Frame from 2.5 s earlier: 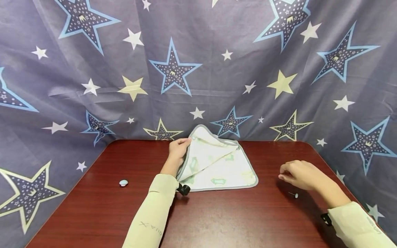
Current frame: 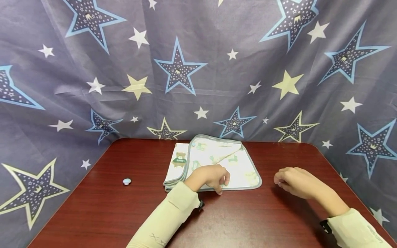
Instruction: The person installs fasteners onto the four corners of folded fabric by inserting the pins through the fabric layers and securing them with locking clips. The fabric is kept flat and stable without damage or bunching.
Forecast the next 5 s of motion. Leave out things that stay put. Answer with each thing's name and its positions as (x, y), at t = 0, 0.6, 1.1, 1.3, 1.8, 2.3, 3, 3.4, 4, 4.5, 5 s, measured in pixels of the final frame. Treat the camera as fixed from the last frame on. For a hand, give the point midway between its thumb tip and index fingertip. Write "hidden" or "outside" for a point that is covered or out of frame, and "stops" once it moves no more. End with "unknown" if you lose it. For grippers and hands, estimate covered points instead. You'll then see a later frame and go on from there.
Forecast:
folded bear-print fabric with gray trim: (216, 163) (216, 162) (215, 159) (214, 157) (211, 153) (209, 158) stops
left hand: (218, 189) (217, 184) (219, 177) (219, 173) (218, 165) (216, 158) (212, 153) stops
right hand: (274, 184) (264, 181) (257, 178) (255, 177) (238, 170) (224, 169) (217, 162) (218, 158) (217, 154) (217, 153) (216, 151)

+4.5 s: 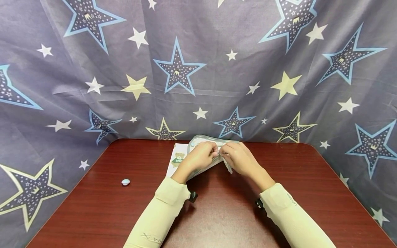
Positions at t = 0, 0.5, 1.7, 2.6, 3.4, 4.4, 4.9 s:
round light blue locking clip: (125, 182) (125, 182) (125, 182) hidden (127, 182) (153, 154) (176, 148)
left hand: (211, 154) (212, 154) (185, 162) (140, 177) (128, 181) (153, 154) (175, 148)

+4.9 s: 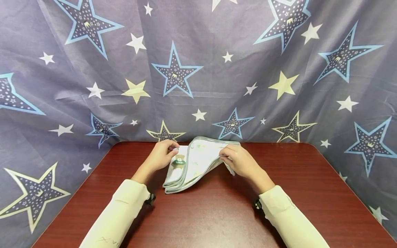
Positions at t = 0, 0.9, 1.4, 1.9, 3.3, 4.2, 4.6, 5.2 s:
folded bear-print fabric with gray trim: (200, 162) (205, 164) (206, 164) (205, 164) (207, 165) (205, 163) (207, 158) (210, 159)
round light blue locking clip: (174, 149) (209, 146) (215, 146) (216, 147) (219, 149) (219, 153) (223, 161) (233, 178)
left hand: (174, 149) (207, 146) (211, 145) (212, 146) (212, 149) (211, 162) (210, 167) (216, 180)
right hand: (215, 156) (215, 156) (215, 156) (216, 158) (216, 156) (219, 157) (225, 161) (239, 172)

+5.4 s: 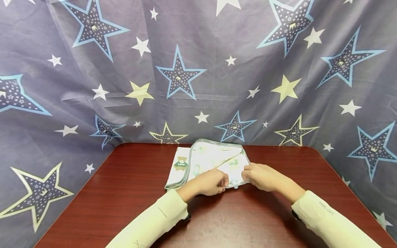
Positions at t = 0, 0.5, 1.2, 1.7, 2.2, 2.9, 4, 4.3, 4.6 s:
folded bear-print fabric with gray trim: (213, 163) (214, 166) (215, 169) (215, 169) (214, 169) (214, 169) (216, 171) stops
left hand: (219, 187) (218, 192) (204, 163) (189, 153) (188, 152) (194, 150) (206, 154) (207, 155) (210, 159)
right hand: (244, 180) (249, 190) (237, 172) (218, 154) (212, 145) (211, 144) (224, 149) (229, 147) (235, 149)

